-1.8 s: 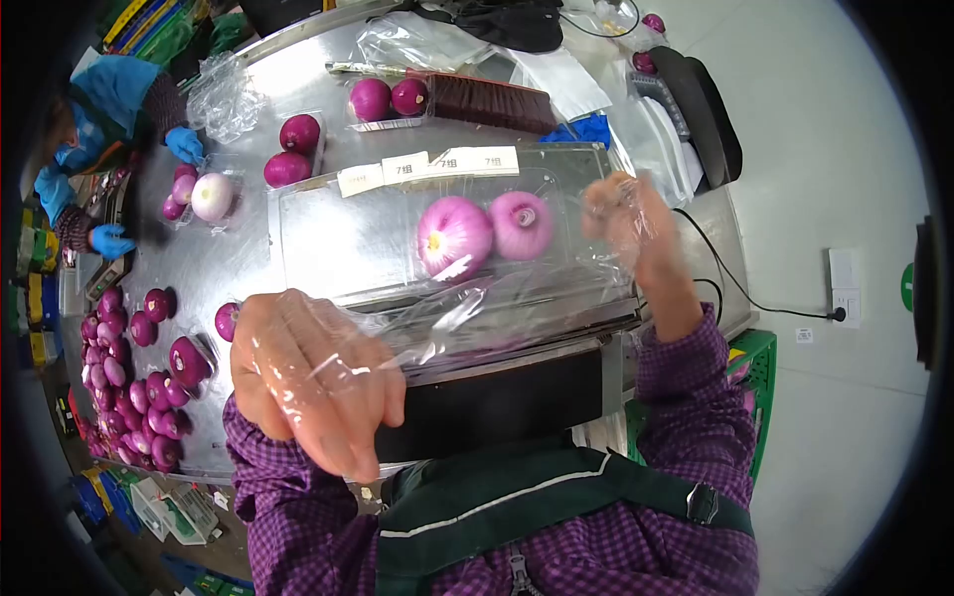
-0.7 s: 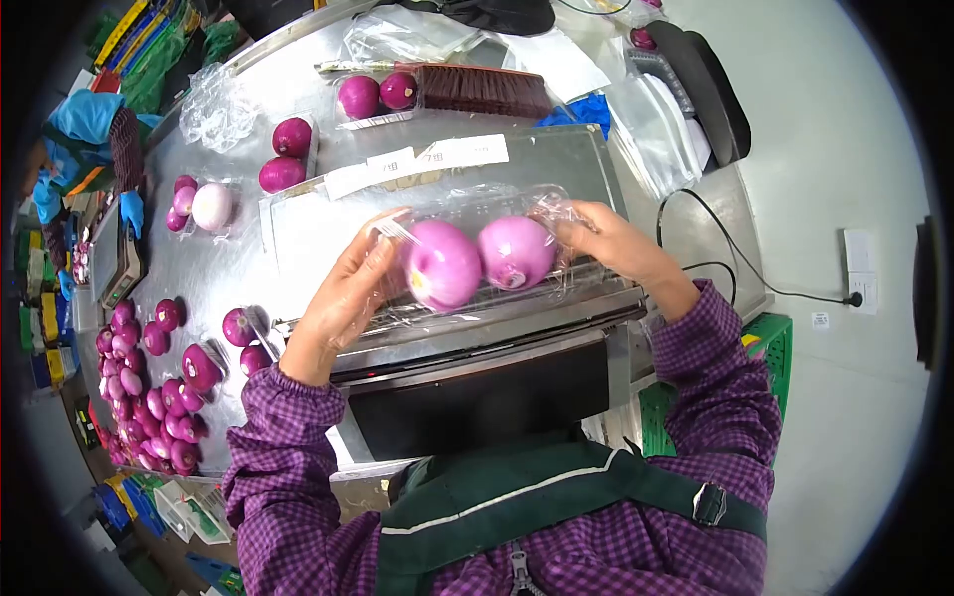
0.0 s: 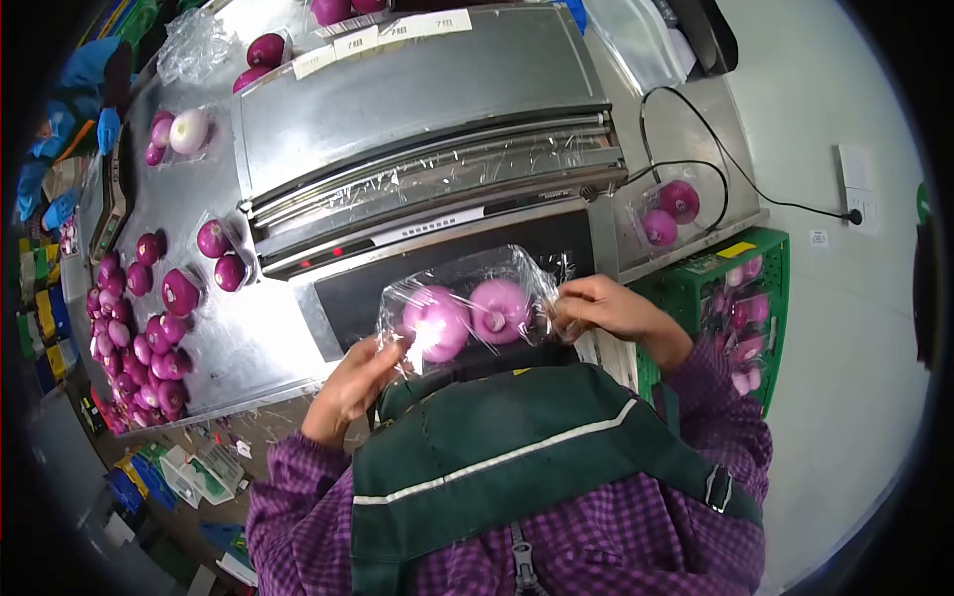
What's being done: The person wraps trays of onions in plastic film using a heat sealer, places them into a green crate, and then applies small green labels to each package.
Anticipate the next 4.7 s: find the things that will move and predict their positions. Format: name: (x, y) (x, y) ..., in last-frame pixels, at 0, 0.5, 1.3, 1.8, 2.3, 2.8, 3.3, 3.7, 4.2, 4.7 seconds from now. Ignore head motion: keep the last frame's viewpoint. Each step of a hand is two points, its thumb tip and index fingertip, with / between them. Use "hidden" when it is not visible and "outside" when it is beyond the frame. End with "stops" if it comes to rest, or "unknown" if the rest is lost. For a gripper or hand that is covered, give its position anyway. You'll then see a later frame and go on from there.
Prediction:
clear tray with two pale pink onions: (467, 316) (482, 335) (607, 408) (720, 383) (762, 428) (753, 421) (743, 407) (749, 399) hidden hidden
left hand: (393, 337)/(410, 343) (378, 362)/(390, 378) (537, 432)/(538, 368) (722, 379)/(717, 355) (737, 387)/(726, 377) (738, 388)/(728, 376) (737, 374)/(729, 375) (744, 391)/(740, 393) (584, 225)/(585, 205) (151, 244)/(160, 239)
right hand: (559, 301)/(553, 318) (583, 301)/(581, 316) (588, 376)/(562, 367) (718, 410)/(712, 388) (742, 444)/(745, 432) (733, 435)/(733, 432) (725, 422)/(721, 412) (724, 415)/(718, 412) (747, 159)/(737, 146) (191, 138)/(196, 141)

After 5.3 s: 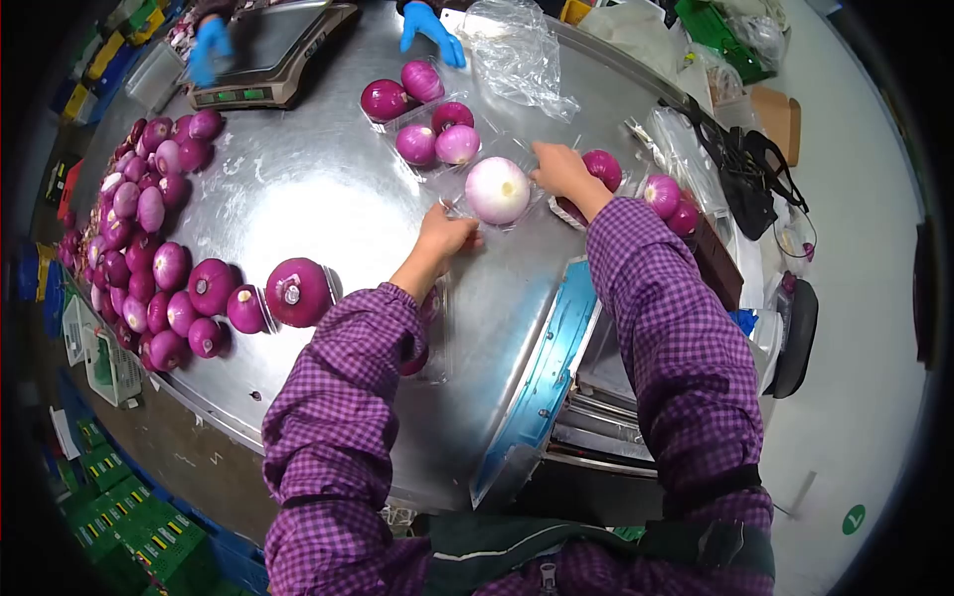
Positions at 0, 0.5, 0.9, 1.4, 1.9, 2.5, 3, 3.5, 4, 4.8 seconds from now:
clear tray with one large white onion: (496, 192) (591, 229) (719, 390) (729, 403) (729, 403) (717, 435) (636, 496) (615, 531) (563, 539) (694, 534)
clear plastic wrapping film: (626, 415) (626, 415) (626, 415) (639, 418) (707, 462) (663, 418) (622, 412) stops
left hand: (475, 222)/(452, 204) (582, 252)/(527, 202) (713, 398)/(696, 349) (651, 441)/(641, 422) (727, 536)/(723, 527) (728, 422)/(709, 409) (647, 484)/(627, 481) (558, 524)/(554, 529) (564, 530)/(559, 509) (702, 541)/(689, 516)
right hand: (542, 167)/(540, 154) (666, 238)/(665, 218) (743, 409)/(748, 392) (722, 456)/(728, 454) (814, 482)/(815, 480) (759, 438)/(745, 417) (682, 495)/(664, 483) (685, 529)/(671, 536) (601, 556)/(606, 535) (716, 549)/(709, 533)

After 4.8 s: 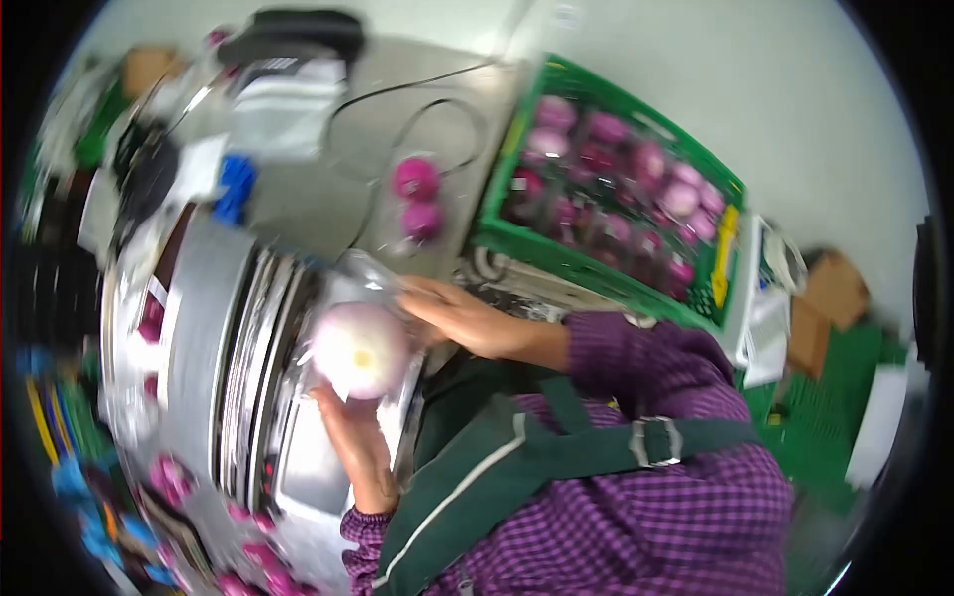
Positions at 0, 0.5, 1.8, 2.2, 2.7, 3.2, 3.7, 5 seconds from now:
clear tray with one large white onion: (359, 346) (439, 135) hidden hidden hidden hidden hidden hidden
clear tray with a round dark red onion and an oval magenta onion: (161, 487) (161, 487) (161, 487) (161, 487) (165, 477) (152, 420) (183, 366) (261, 427)
left hand: (311, 397)/(326, 360) (380, 314)/(389, 294) (213, 517)/(212, 511) (198, 502)/(200, 505) (180, 499)/(167, 502) (169, 462)/(152, 446) (220, 461)/(214, 459) (213, 454)/(244, 439)
right hand: (406, 288)/(380, 296) (508, 97)/(484, 99) (148, 367)/(147, 360) (157, 462)/(156, 456) (160, 440)/(157, 435) (147, 371)/(145, 356) (244, 305)/(248, 289) (225, 375)/(261, 376)

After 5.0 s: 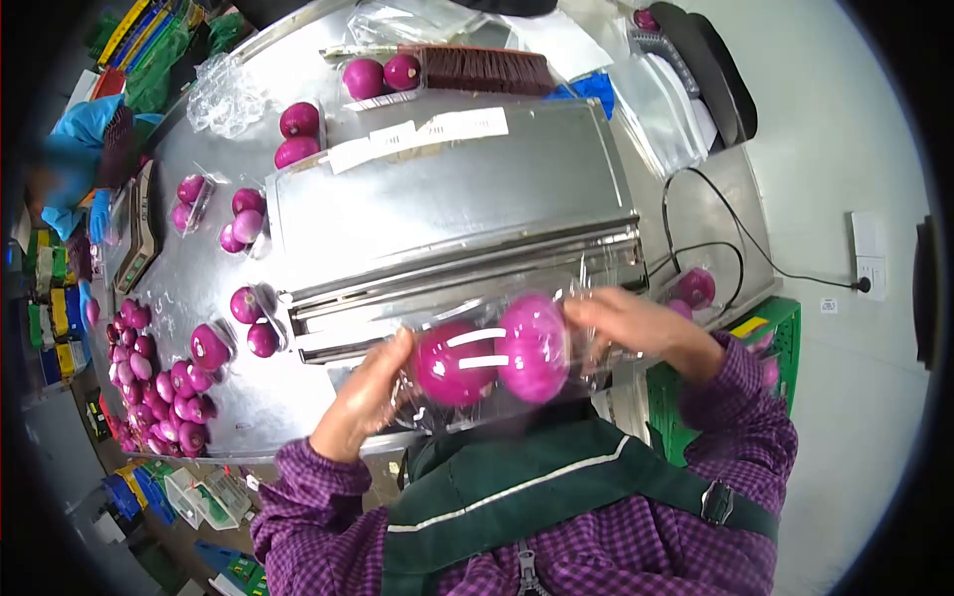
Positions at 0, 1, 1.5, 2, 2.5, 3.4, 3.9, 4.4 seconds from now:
clear tray with a round dark red onion and an oval magenta onion: (493, 355) (500, 426) (509, 470) (576, 452) (734, 372) (717, 397) hidden hidden
clear plastic wrapping film: (489, 310) (462, 268) (462, 268) (462, 268) (462, 268) (462, 268) (462, 268) hidden
left hand: (401, 320)/(440, 334) (414, 443)/(425, 454) (500, 426)/(512, 413) (508, 426)/(520, 406) (723, 438)/(741, 408) (686, 402)/(688, 388) (229, 292)/(231, 278) (236, 421)/(230, 419)
right hand: (565, 304)/(550, 319) (596, 394)/(590, 405) (534, 469)/(521, 448) (658, 436)/(625, 422) (750, 412)/(736, 391) (728, 414)/(725, 409) (634, 171)/(623, 154) (251, 215)/(238, 209)

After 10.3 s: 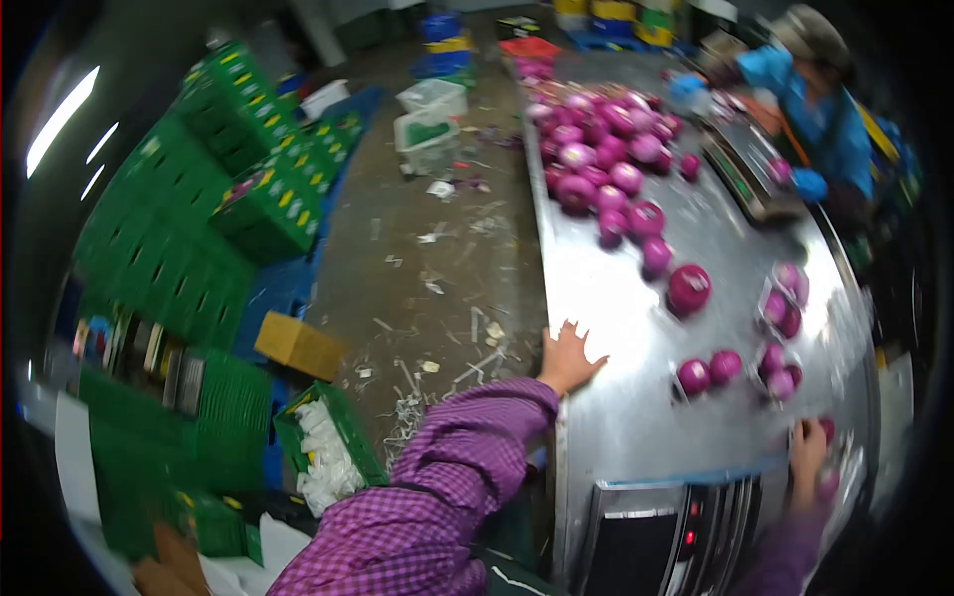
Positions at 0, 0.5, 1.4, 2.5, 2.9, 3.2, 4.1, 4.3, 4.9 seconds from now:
clear tray with a small pink onion and a dark red onion: (781, 314) (781, 314) (772, 314) (813, 529) outside outside outside outside outside
left hand: (605, 357)/(585, 327) (691, 347)/(698, 329) (750, 319)/(753, 315) (804, 522)/(812, 490) (760, 583)/(784, 553) (755, 578)/(772, 558) (705, 592)/outside unknown
right hand: (800, 423)/(802, 421) (801, 424)/(801, 424) (794, 340)/(795, 339) (804, 566)/(808, 562) outside outside unknown

